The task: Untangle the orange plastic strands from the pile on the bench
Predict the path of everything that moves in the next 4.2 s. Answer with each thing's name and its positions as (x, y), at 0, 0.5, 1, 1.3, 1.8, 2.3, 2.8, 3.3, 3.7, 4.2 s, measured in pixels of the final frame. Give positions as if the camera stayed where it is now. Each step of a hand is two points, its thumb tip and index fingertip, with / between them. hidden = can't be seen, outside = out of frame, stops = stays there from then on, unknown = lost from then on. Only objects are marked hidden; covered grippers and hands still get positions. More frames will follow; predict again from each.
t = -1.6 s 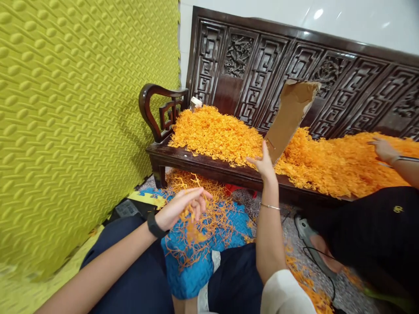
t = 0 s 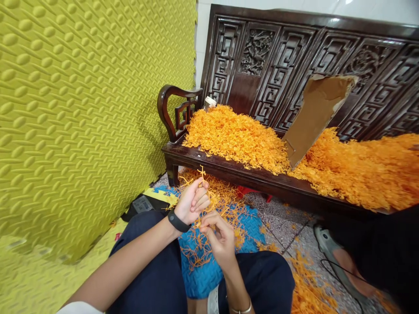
bunch of orange plastic strands: (203, 202) (197, 172) (198, 188) (197, 181) (210, 194) (206, 228) (195, 192) (199, 187) (209, 190) (188, 188)
left hand: (202, 181)/(209, 190) (193, 158)/(203, 162) (192, 157)/(209, 162) (187, 158)/(192, 177) (206, 175)/(202, 194) (206, 189)/(193, 210) (194, 180)/(181, 201) (193, 172)/(181, 192) (206, 175)/(197, 194) (181, 169)/(172, 187)
right hand: (205, 224)/(203, 229) (250, 215)/(252, 209) (230, 156)/(228, 150) (212, 180)/(210, 169) (229, 180)/(229, 182) (292, 182)/(291, 183) (280, 129)/(278, 125) (223, 172)/(213, 168) (229, 170)/(226, 173) (273, 130)/(286, 116)

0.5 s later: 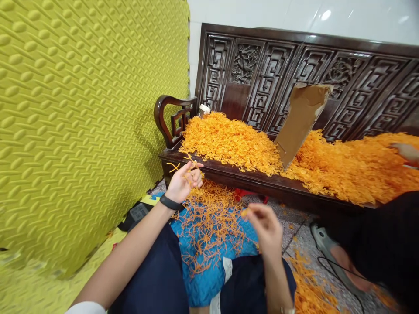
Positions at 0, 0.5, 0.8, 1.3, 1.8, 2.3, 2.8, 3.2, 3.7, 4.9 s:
bunch of orange plastic strands: (194, 177) (196, 193) (194, 185) (207, 197) (205, 230) (193, 196) (197, 191) (206, 194) (186, 193) (216, 208)
left hand: (190, 165)/(200, 167) (189, 163)/(205, 167) (184, 164)/(189, 182) (203, 180)/(199, 198) (203, 193)/(191, 213) (192, 184)/(180, 205) (190, 177)/(180, 197) (203, 180)/(195, 198) (179, 175)/(171, 192) (202, 186)/(196, 204)
right hand: (246, 216)/(247, 211) (225, 161)/(223, 155) (209, 184)/(206, 174) (224, 184)/(225, 185) (282, 183)/(281, 184) (269, 134)/(268, 130) (219, 176)/(209, 173) (224, 174)/(221, 177) (263, 136)/(274, 122) (228, 188)/(229, 190)

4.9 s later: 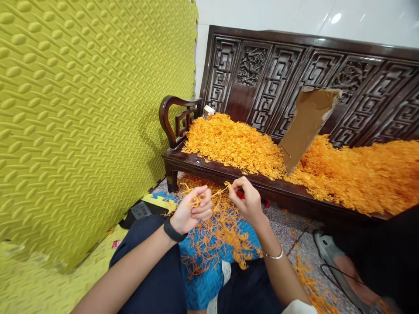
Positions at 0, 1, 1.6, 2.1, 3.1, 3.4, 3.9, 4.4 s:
bunch of orange plastic strands: (217, 209) (206, 187) (220, 193) (203, 182) (181, 183) (150, 190) (111, 205) (89, 213)
left hand: (205, 186)/(198, 204) (203, 175)/(199, 191) (200, 169)/(194, 187) (195, 165)/(206, 167) (168, 165)/(184, 164) (117, 171)/(138, 171) (39, 193)/(80, 193) outside/(34, 210)
right hand: (231, 190)/(232, 192) (222, 167)/(224, 172) unknown

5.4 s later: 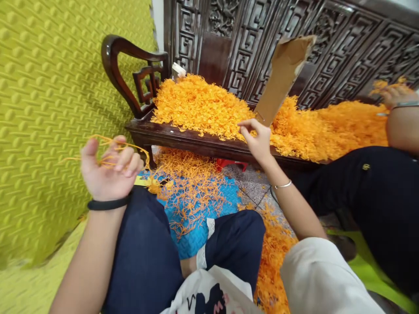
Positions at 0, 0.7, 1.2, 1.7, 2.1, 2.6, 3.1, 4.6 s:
bunch of orange plastic strands: (128, 157) (192, 182) (185, 196) (180, 196) (173, 195) (178, 192) (218, 162) (197, 150)
left hand: (88, 139)/(121, 144) (202, 179)/(200, 179) (195, 191)/(191, 189) (191, 194)/(187, 191) (184, 192)/(181, 189) (193, 188)/(192, 180) (231, 197)/(239, 196) (199, 152)/(193, 154)
right hand: (243, 129)/(239, 129) (236, 199)/(237, 199) (235, 189)/(235, 189) unknown

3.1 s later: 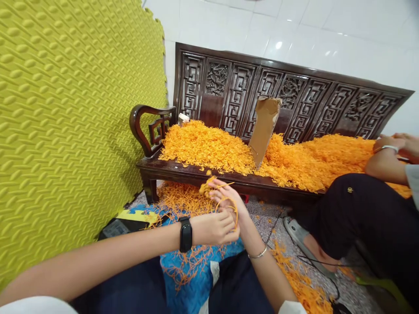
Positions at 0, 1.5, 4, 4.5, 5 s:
bunch of orange plastic strands: (217, 197) (199, 187) hidden (194, 194) (185, 182)
left hand: (231, 233)/(239, 231) (200, 189)/(196, 190) unknown
right hand: (222, 187)/(218, 179) (205, 207)/(208, 199) unknown

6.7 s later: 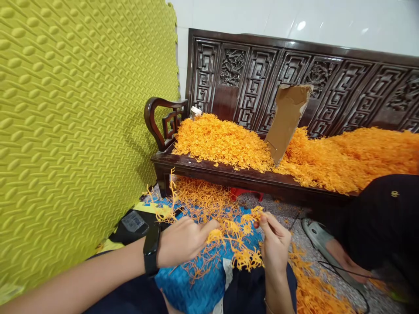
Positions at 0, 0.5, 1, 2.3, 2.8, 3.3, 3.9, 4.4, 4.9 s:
bunch of orange plastic strands: (230, 235) (217, 231) (204, 189) (206, 242) (210, 222) (213, 201) (192, 175) (215, 199) (220, 214)
left hand: (207, 235)/(214, 228) (192, 222)/(199, 221) (194, 188)/(192, 195) (196, 241)/(190, 243) unknown
right hand: (259, 217)/(257, 227) (319, 228)/(316, 229) (241, 152)/(239, 150) (200, 257)/(196, 265) (204, 259)/(200, 257) unknown

